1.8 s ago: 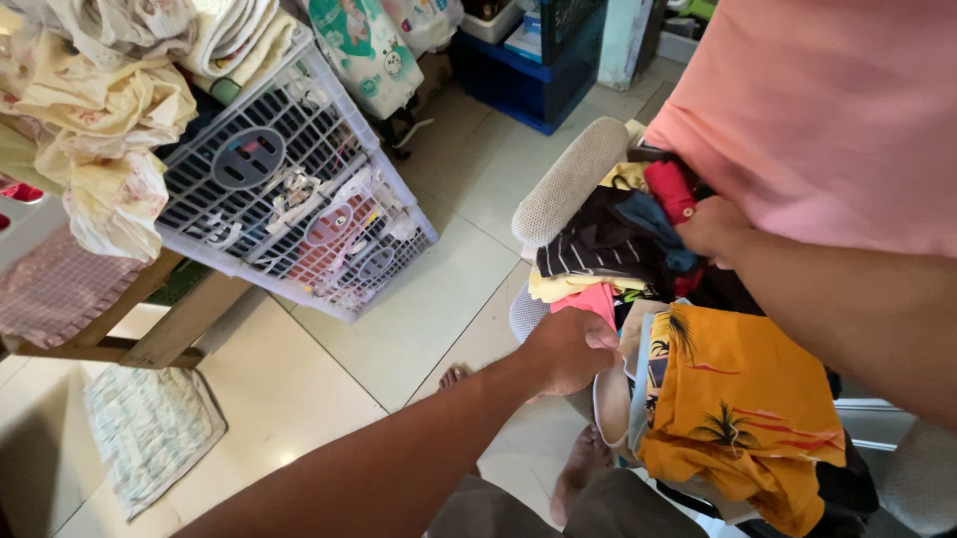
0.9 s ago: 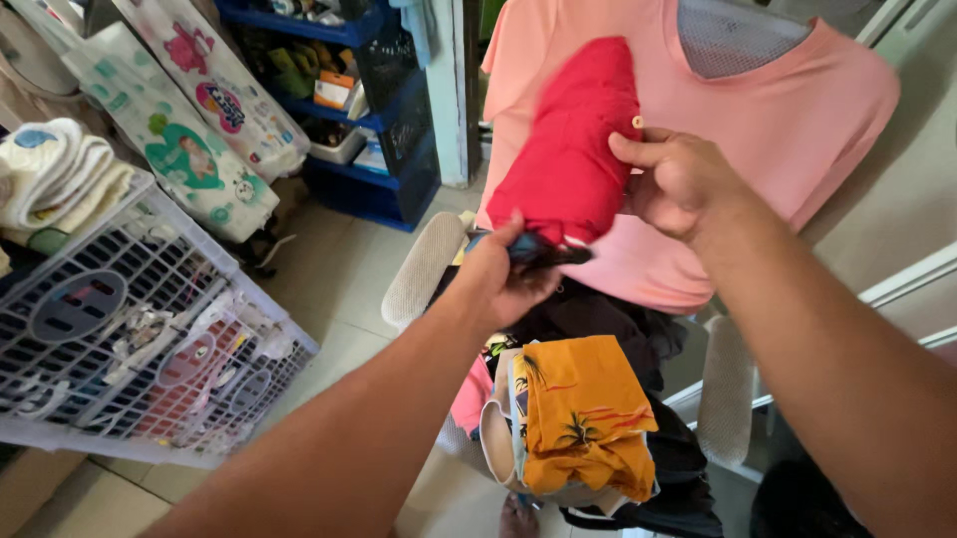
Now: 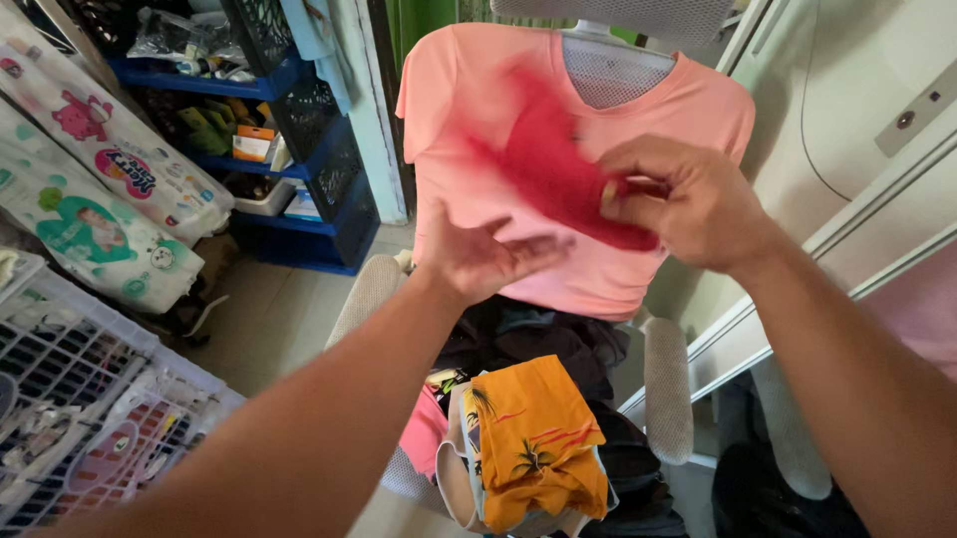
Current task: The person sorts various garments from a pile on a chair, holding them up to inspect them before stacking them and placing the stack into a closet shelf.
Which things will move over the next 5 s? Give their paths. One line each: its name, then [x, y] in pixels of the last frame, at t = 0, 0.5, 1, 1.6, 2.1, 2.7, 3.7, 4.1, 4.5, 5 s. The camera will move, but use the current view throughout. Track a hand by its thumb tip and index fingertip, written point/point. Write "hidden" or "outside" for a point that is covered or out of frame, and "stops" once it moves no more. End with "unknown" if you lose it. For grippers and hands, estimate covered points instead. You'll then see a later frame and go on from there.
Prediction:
red polo shirt: [553, 161] [485, 274] [517, 410] [514, 456] [511, 448] [514, 450] outside stops
dark gray T-shirt: hidden hidden hidden [562, 347] [562, 347] [562, 347] [539, 194] [470, 238] [508, 219] [544, 134]
left hand: [430, 197]/[512, 217] [424, 231]/[465, 209] [487, 387]/[497, 392] [553, 471]/[531, 399] [549, 457]/[527, 388] [548, 453]/[524, 389] [452, 234]/[512, 222] [395, 211]/[454, 190] [446, 195]/[468, 196] [476, 84]/[485, 102]
right hand: [615, 212]/[603, 183] [581, 222]/[560, 208] [547, 363]/[546, 329] [573, 395]/[570, 378] [575, 382]/[568, 383] [570, 374]/[570, 349] [644, 173]/[614, 167] [520, 268]/[535, 214] [530, 185]/[534, 175] [591, 48]/[547, 61]

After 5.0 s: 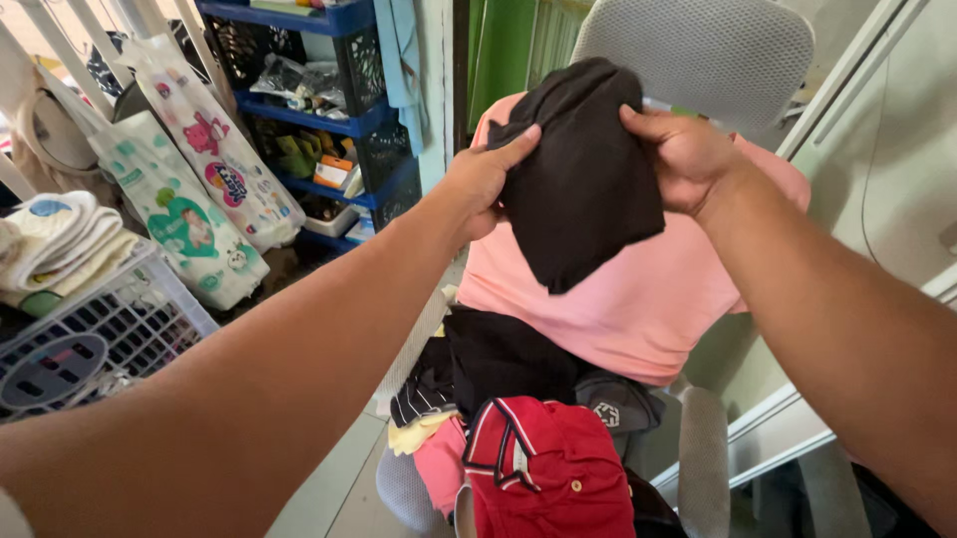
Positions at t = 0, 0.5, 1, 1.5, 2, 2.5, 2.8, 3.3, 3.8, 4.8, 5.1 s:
red polo shirt: [550, 471] [550, 471] [550, 471] [550, 471] [550, 471] [550, 471] [550, 471] [545, 457] [424, 528] outside hidden
dark gray T-shirt: [580, 172] [561, 208] [476, 242] [471, 280] [526, 377] [529, 461] [535, 444] [511, 463] [468, 416] hidden hidden
stack of folded clothes with orange palm-print garment: [460, 513] [460, 513] [460, 513] [460, 513] [460, 513] [460, 513] [460, 513] [581, 522] [531, 519] outside hidden
left hand: [527, 127]/[533, 143] [474, 74]/[480, 127] [463, 221]/[518, 231] [455, 254]/[514, 254] [491, 407]/[519, 400] [501, 432]/[452, 416] [550, 440]/[486, 386] [515, 465]/[454, 409] [467, 436]/[416, 369] unknown
right hand: [624, 105]/[587, 114] [592, 139]/[564, 157] [481, 283]/[470, 240] [545, 285]/[521, 290] [561, 303]/[558, 290] [582, 373]/[585, 389] [610, 442]/[578, 466] [605, 435]/[562, 466] [547, 426]/[513, 437] outside unknown

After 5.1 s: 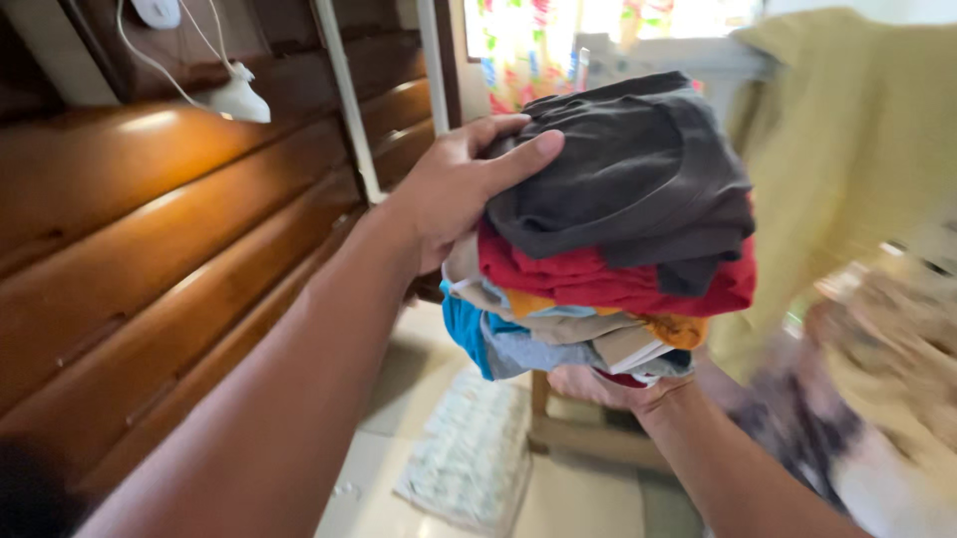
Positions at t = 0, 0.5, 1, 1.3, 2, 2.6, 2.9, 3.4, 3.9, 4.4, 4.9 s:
red polo shirt: [613, 276] [498, 142] [533, 89] [541, 80] [517, 85] [518, 91] [474, 93] [396, 116] [314, 75] [290, 64] [298, 79]
dark gray T-shirt: [625, 176] [485, 76] [527, 34] [539, 24] [517, 26] [510, 29] [463, 23] [365, 46] [286, 46] [274, 31] [286, 48]
stack of folded clothes with orange palm-print garment: [576, 332] [473, 162] [511, 105] [529, 98] [529, 99] [513, 105] [480, 111] [416, 139] [354, 109] [329, 90] [319, 102]
left hand: [551, 147]/[537, 132] [424, 50]/[462, 83] [485, 12]/[510, 32] [499, 0]/[506, 15] [491, 8]/[508, 24] [480, 6]/[469, 21] outside/[444, 5] [350, 22]/[336, 37] outside/[258, 20] [268, 3]/[259, 33] [296, 44]/[275, 38]
right hand: [652, 290]/[596, 270] [525, 144]/[499, 138] [549, 99]/[526, 97] [556, 74]/[531, 73] [555, 67]/[527, 69] [537, 77]/[508, 81] [498, 81]/[467, 92] [433, 65]/[400, 70] [377, 82]/[331, 91] [343, 79]/[314, 83] [312, 113]/[299, 121]

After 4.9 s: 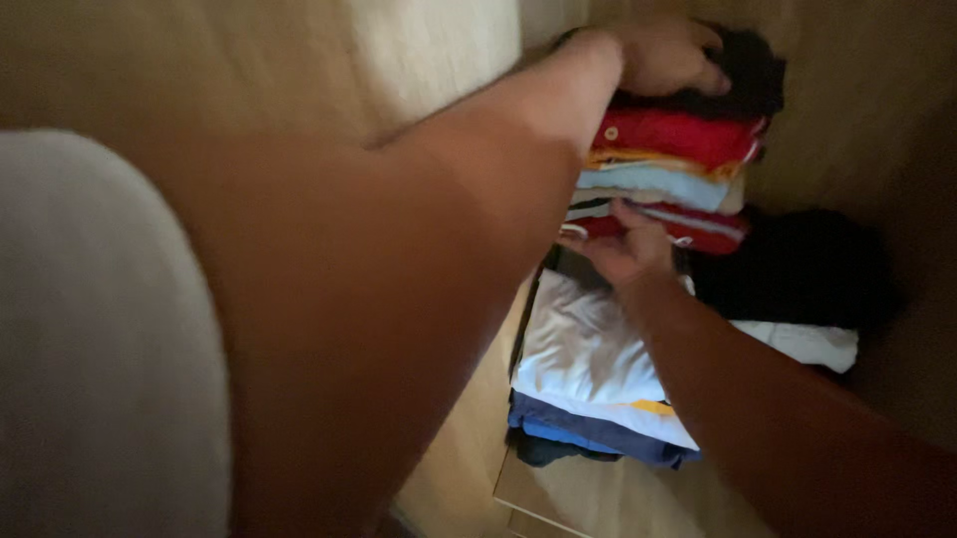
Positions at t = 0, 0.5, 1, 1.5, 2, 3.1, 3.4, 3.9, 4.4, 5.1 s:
red polo shirt: [673, 138] [632, 195] [592, 199] [523, 216] [545, 219] [555, 93] [555, 93] [555, 93] hidden hidden
dark gray T-shirt: [710, 78] [651, 131] [602, 136] [538, 154] [535, 148] [566, 50] [566, 50] [566, 50] hidden hidden
stack of folded clothes with orange palm-print garment: [658, 194] [626, 231] [587, 234] [521, 242] [528, 235] [565, 108] [565, 108] [565, 108] hidden hidden
left hand: [723, 89]/[719, 43] [663, 151]/[671, 101] [619, 146]/[616, 114] [567, 168]/[545, 126] [550, 191]/[514, 143] [559, 342]/[537, 283] [514, 526]/[488, 453] outside outside outside
right hand: [616, 200]/[599, 187] [585, 234]/[578, 213] [562, 245]/[544, 233] [563, 197]/[568, 197] [549, 179]/[578, 156] [564, 345]/[535, 266] [521, 501]/[449, 427] outside outside outside

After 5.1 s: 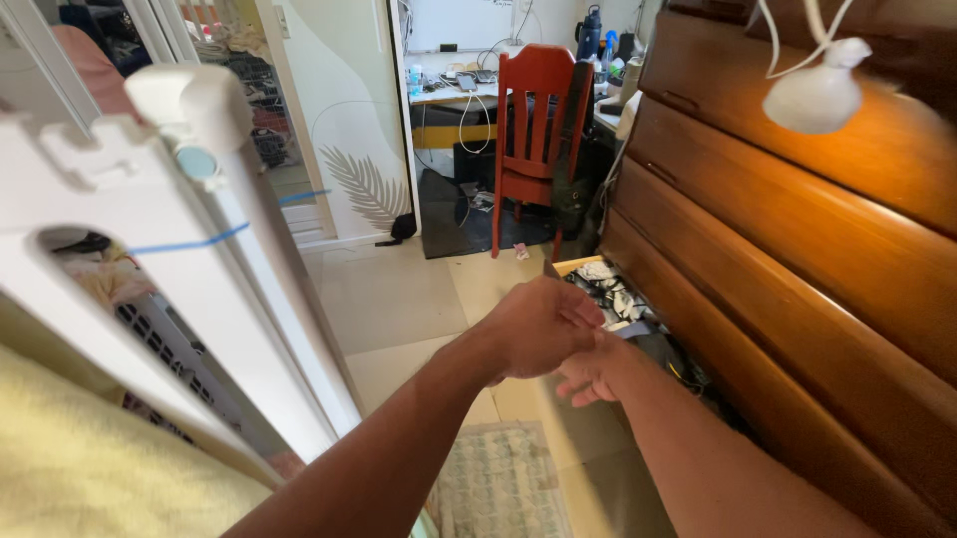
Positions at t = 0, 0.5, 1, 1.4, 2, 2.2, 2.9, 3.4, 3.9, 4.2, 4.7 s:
black T-shirt with gold lettering: hidden hidden [89, 127] [89, 127] [89, 127] [89, 127] [89, 127] [89, 127] [89, 127] [68, 126] [71, 115]
small coral pink garment: hidden [150, 149] [150, 149] [150, 149] [150, 149] [150, 149] [150, 149] [147, 137] [126, 104] [116, 78] [105, 39]
left hand: [592, 340]/[593, 329] [505, 104]/[503, 106] [391, 41]/[390, 45] [312, 12]/[312, 17] [232, 1]/[232, 7] [205, 9]/[205, 15] [130, 62]/[132, 67] [125, 82]/[128, 86] [133, 110]/[134, 114] [112, 96]/[114, 101] [78, 67]/[85, 71]
right hand: [539, 360]/[540, 346] [472, 159]/[475, 161] [388, 71]/[380, 79] [326, 32]/[320, 37] [249, 13]/[240, 24] [218, 18]/[209, 31] [184, 125]/[188, 125] [142, 123]/[153, 132] [134, 110]/[138, 114] [85, 91]/[84, 89] [48, 82]/[50, 89]

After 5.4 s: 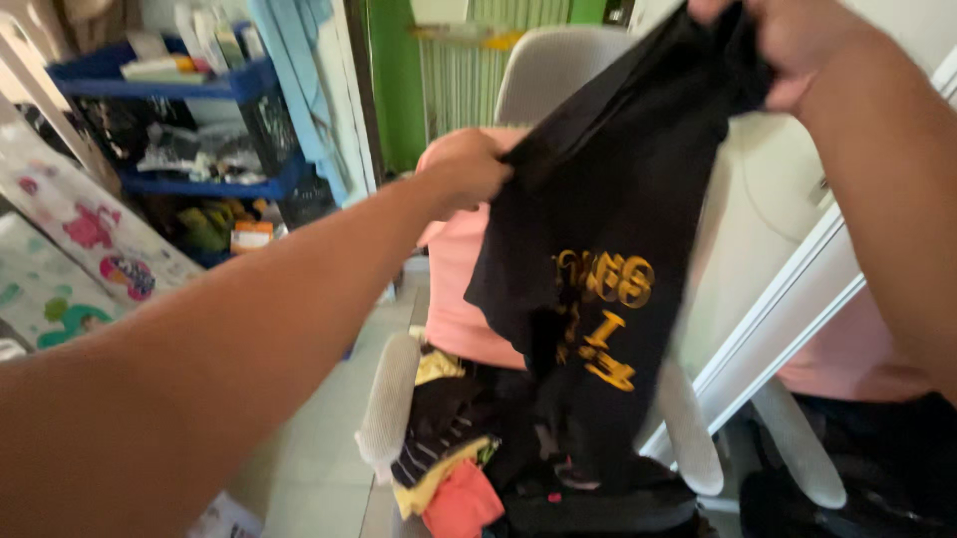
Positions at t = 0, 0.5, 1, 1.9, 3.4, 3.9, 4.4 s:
black T-shirt with gold lettering: [606, 254] [553, 268] [524, 286] [471, 274] [403, 264] [429, 286] [436, 282]
left hand: [503, 178]/[505, 173] [465, 134]/[472, 182] [574, 108]/[578, 129] [228, 159]/[260, 162] [114, 97]/[126, 81] [126, 167]/[133, 144] [161, 178]/[190, 189]
right hand: outside/[702, 24] [734, 58]/[734, 56] [565, 175]/[557, 103] [624, 49]/[616, 21] [678, 119]/[661, 122] [707, 117]/[680, 107] [702, 143]/[684, 135]

